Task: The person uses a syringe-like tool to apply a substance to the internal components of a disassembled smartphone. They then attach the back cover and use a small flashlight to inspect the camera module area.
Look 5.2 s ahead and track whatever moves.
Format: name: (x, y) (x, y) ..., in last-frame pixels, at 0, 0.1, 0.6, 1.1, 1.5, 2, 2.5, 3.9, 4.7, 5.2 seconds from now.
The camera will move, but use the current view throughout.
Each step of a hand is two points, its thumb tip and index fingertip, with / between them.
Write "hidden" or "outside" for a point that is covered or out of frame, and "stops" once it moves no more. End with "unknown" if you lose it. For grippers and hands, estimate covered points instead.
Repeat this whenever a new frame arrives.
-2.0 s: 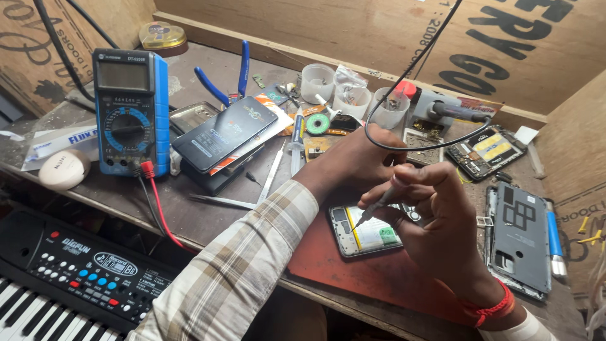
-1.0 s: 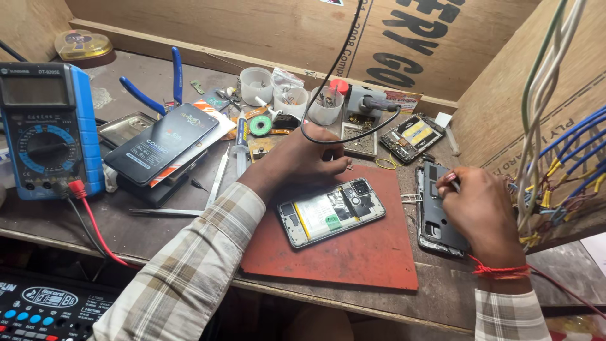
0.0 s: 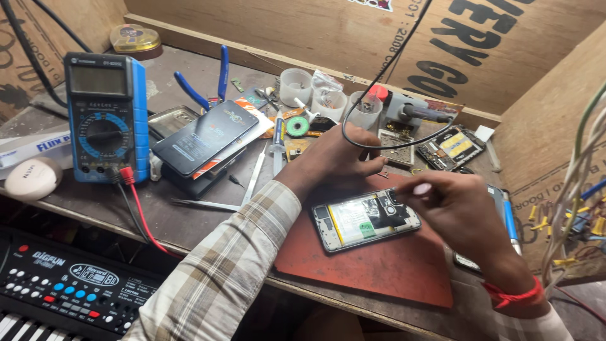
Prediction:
precision screwdriver with pink cap: (417, 191) (387, 193) (343, 194) (336, 198) (334, 203) (330, 202) (326, 204) (358, 169) (344, 179) (339, 181)
left hand: (382, 161)/(370, 156) (381, 158)/(373, 152) (371, 152)/(367, 142) (368, 158)/(363, 150) (370, 159)/(364, 150) (366, 160)/(362, 149) (366, 159)/(362, 148) (361, 166)/(359, 153) (365, 158)/(369, 149) (364, 160)/(367, 150)
right hand: (409, 200)/(401, 189) (375, 204)/(369, 194) (340, 202)/(326, 193) (337, 203)/(324, 198) (336, 204)/(322, 202) (331, 206)/(311, 201) (328, 207)/(309, 202) (364, 181)/(355, 138) (352, 170)/(372, 153) (347, 171)/(367, 154)

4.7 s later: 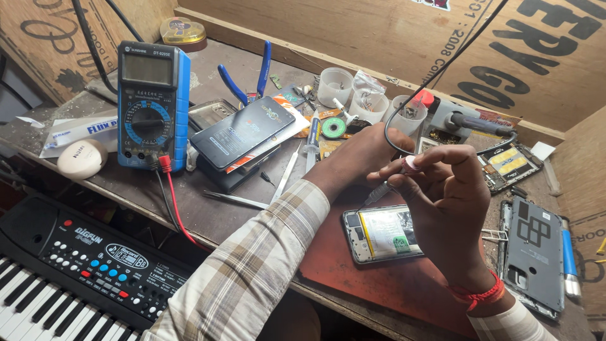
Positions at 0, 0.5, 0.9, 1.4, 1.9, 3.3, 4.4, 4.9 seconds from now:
precision screwdriver with pink cap: (386, 187) (381, 188) (379, 188) (366, 185) (370, 186) (369, 182) (372, 176) (379, 174)
left hand: (403, 165)/(408, 156) (402, 167)/(406, 157) (397, 165)/(404, 159) (393, 165)/(398, 161) (389, 165)/(396, 159) (390, 168)/(396, 157) (394, 164)/(392, 159) (403, 156)/(400, 159)
right hand: (395, 178)/(419, 161) (390, 179)/(413, 162) (386, 180)/(410, 163) (366, 197)/(386, 170) (361, 196)/(389, 172) (359, 193)/(392, 164) (363, 192)/(393, 161) (369, 184)/(398, 157)

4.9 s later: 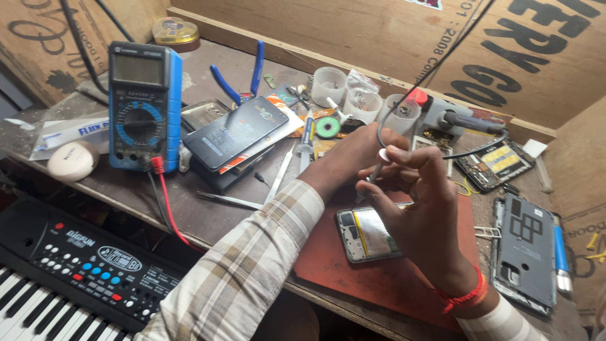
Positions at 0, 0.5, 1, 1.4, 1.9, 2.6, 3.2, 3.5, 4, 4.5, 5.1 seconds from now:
precision screwdriver with pink cap: (373, 176) (448, 183) (560, 249) (559, 244) (580, 233) (369, 205) (355, 209) (353, 210) (356, 212) (359, 214) (362, 222)
left hand: (398, 157)/(395, 160) (421, 174)/(416, 166) (429, 181)/(415, 176) (437, 176)/(424, 173) (452, 171)/(432, 170) (417, 162)/(408, 153) (414, 159)/(413, 147) (418, 160)/(413, 148) stops
right hand: (363, 186)/(392, 159) (448, 201)/(466, 160) (559, 254)/(557, 252) (560, 254)/(559, 252) (584, 241)/(581, 239) (366, 207)/(361, 203) (358, 215)/(350, 205) (359, 217)/(349, 207) (361, 216)/(351, 208) (361, 215)/(349, 207) (358, 222)/(347, 213)

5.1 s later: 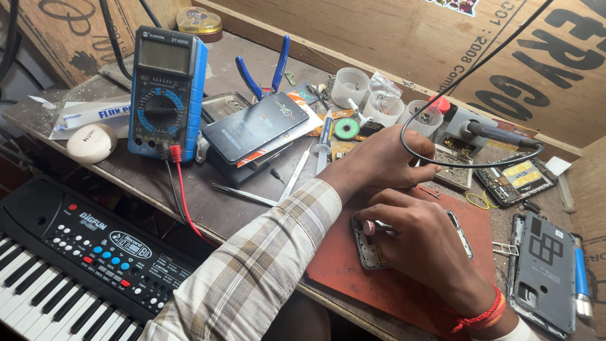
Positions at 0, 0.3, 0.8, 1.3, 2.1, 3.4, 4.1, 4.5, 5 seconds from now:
precision screwdriver with pink cap: (374, 227) (374, 228) (394, 191) (395, 193) (395, 190) (398, 192) (397, 192) (396, 191) (384, 187)
left hand: (435, 171)/(428, 158) (434, 171)/(428, 160) (426, 168)/(427, 156) (436, 170)/(429, 155) (434, 171)/(425, 156) (435, 168)/(428, 156) (434, 166)/(428, 154) (435, 171)/(429, 153) (416, 162)/(424, 156)
right hand: (370, 226)/(359, 216) (369, 227)/(358, 216) (401, 204)/(394, 174) (401, 196)/(430, 169) (401, 194)/(429, 168) (398, 198)/(427, 173) (398, 199)/(427, 173) (396, 197)/(427, 171) (383, 198)/(408, 164)

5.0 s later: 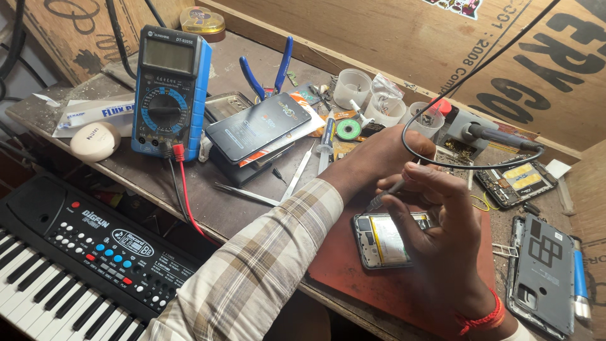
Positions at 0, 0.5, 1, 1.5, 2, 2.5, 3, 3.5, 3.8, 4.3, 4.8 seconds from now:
precision screwdriver with pink cap: (386, 192) (391, 185) (399, 183) (391, 184) (392, 183) (393, 177) (394, 176) (399, 179) (399, 182) (557, 206) (575, 269)
left hand: (418, 166)/(426, 160) (425, 168)/(431, 170) (432, 161)/(423, 171) (426, 163)/(421, 172) (430, 172)/(430, 168) (427, 164)/(424, 165) (430, 162)/(426, 168) (430, 167)/(427, 169) (428, 166)/(427, 168) (442, 177)/(432, 169) (445, 180)/(432, 173)
right hand: (385, 203)/(411, 170) (390, 192)/(410, 162) (391, 192)/(408, 165) (388, 198)/(409, 164) (387, 198)/(410, 163) (384, 194)/(410, 162) (382, 194)/(413, 159) (382, 186)/(418, 156) (380, 195)/(417, 162) (524, 211)/(549, 175) (550, 269)/(555, 270)

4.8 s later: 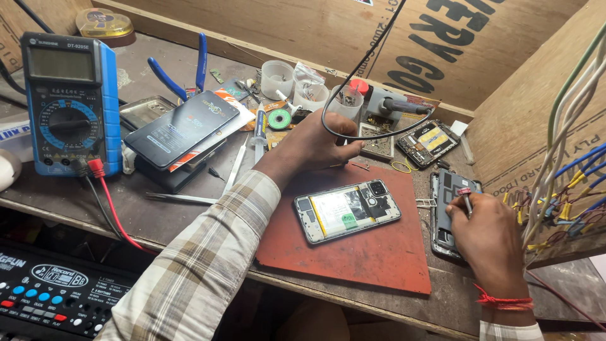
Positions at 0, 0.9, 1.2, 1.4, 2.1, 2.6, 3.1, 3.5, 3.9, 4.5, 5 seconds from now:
precision screwdriver with pink cap: (467, 201) (348, 187) (317, 196) (315, 196) (317, 207) (316, 211) (317, 211) (320, 215) (325, 214) (323, 216) (321, 211)
left hand: (360, 147)/(350, 143) (357, 143)/(351, 136) (357, 137)/(354, 130) (356, 137)/(354, 130) (356, 138)/(351, 132) stops
right hand: (451, 205)/(455, 205) (345, 196)/(346, 192) (322, 202)/(315, 193) (318, 201)/(310, 192) (324, 212)/(318, 204) (328, 214)/(315, 205) (326, 212)/(316, 204) (330, 219)/(318, 212) (324, 218)/(321, 210) (326, 224)/(315, 207) (328, 216)/(317, 204)

